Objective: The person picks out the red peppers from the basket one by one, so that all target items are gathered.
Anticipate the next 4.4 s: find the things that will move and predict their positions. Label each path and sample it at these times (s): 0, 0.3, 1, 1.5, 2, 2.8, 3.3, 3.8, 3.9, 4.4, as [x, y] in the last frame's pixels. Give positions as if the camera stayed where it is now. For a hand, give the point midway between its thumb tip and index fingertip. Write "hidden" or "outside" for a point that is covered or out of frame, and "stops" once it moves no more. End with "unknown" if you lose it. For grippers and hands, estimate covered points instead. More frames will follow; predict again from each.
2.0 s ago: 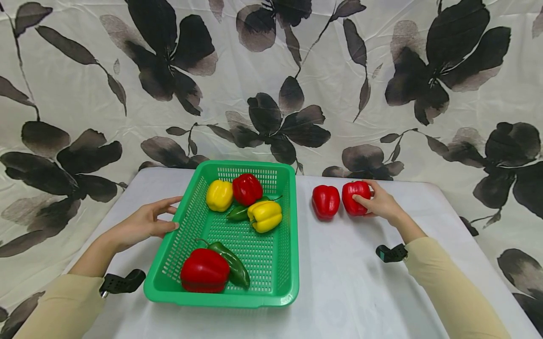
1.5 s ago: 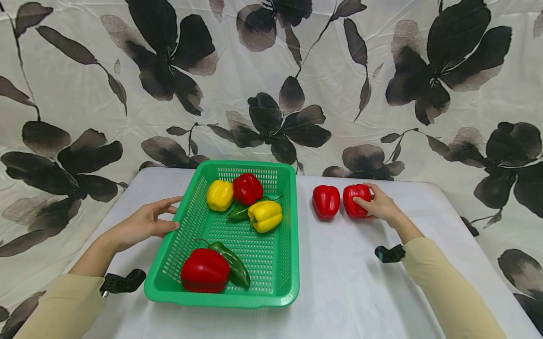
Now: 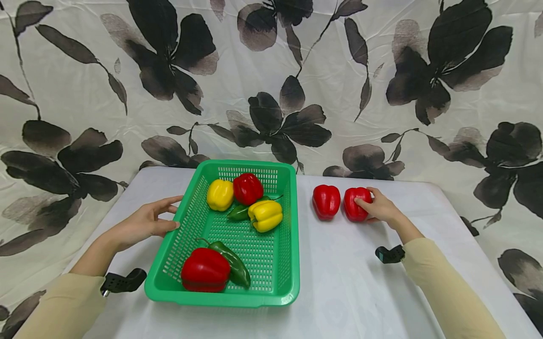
right hand: [352, 194] [355, 190] [345, 178] [328, 174] [306, 178] [272, 189] [247, 197] [226, 207] [222, 210] [210, 222]

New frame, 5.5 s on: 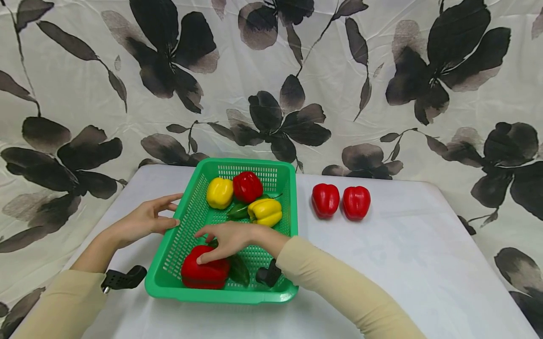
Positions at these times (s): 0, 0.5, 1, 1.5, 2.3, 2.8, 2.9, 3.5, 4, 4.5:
large red bell pepper: [205, 268] [205, 268] [206, 268] [206, 267] [212, 255] [217, 249] [218, 247] [227, 233] [240, 230] [258, 226]
right hand: [192, 248] [188, 256] [189, 260] [190, 259] [199, 245] [204, 239] [205, 237] [218, 222] [234, 219] [252, 215]

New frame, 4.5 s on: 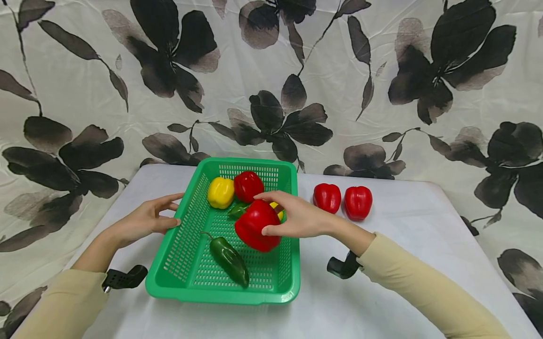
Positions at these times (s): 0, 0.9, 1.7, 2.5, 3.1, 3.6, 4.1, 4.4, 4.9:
large red bell pepper: [259, 226] [299, 214] [320, 221] [325, 234] [327, 239] [331, 239] stops
right hand: [253, 215] [296, 202] [317, 211] [324, 226] [326, 230] [331, 231] stops

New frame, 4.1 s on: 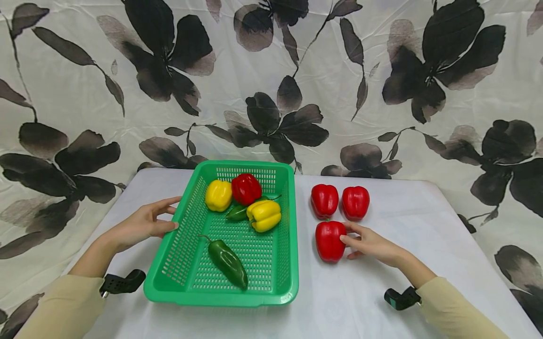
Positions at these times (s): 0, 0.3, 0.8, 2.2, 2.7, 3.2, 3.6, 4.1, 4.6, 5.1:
right hand: [331, 233] [331, 233] [330, 233] [322, 211] [308, 205] [292, 195] [279, 188] [264, 180] [252, 176] [239, 176]

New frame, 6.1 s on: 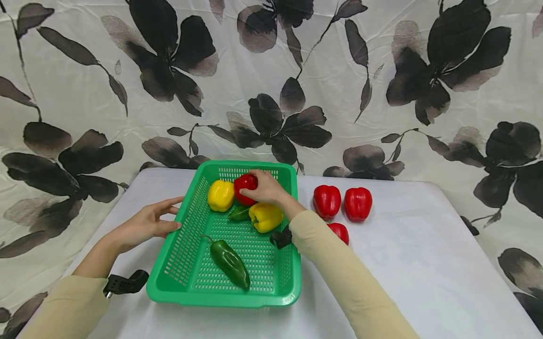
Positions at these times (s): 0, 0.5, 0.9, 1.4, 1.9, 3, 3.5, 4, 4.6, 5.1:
red bell pepper: [248, 189] [247, 189] [247, 189] [247, 190] [247, 188] [256, 175] [266, 175] [285, 175] [307, 177] [326, 182]
right hand: [238, 180] [237, 180] [237, 181] [239, 181] [238, 179] [246, 170] [258, 171] [274, 172] [298, 174] [320, 183]

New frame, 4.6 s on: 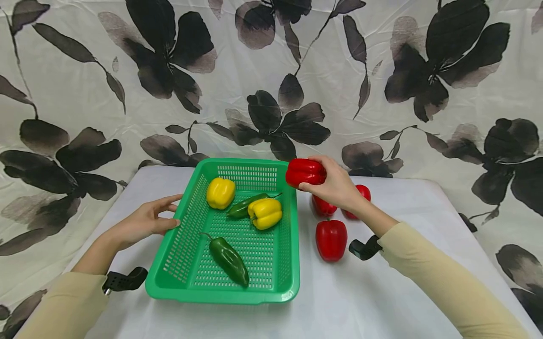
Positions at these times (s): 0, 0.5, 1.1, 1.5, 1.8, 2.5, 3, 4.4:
red bell pepper: [305, 174] [325, 179] [346, 192] [357, 203] [362, 211] [368, 226] [368, 233] hidden
right hand: [297, 172] [318, 180] [336, 191] [348, 200] [357, 208] [362, 223] [362, 229] unknown

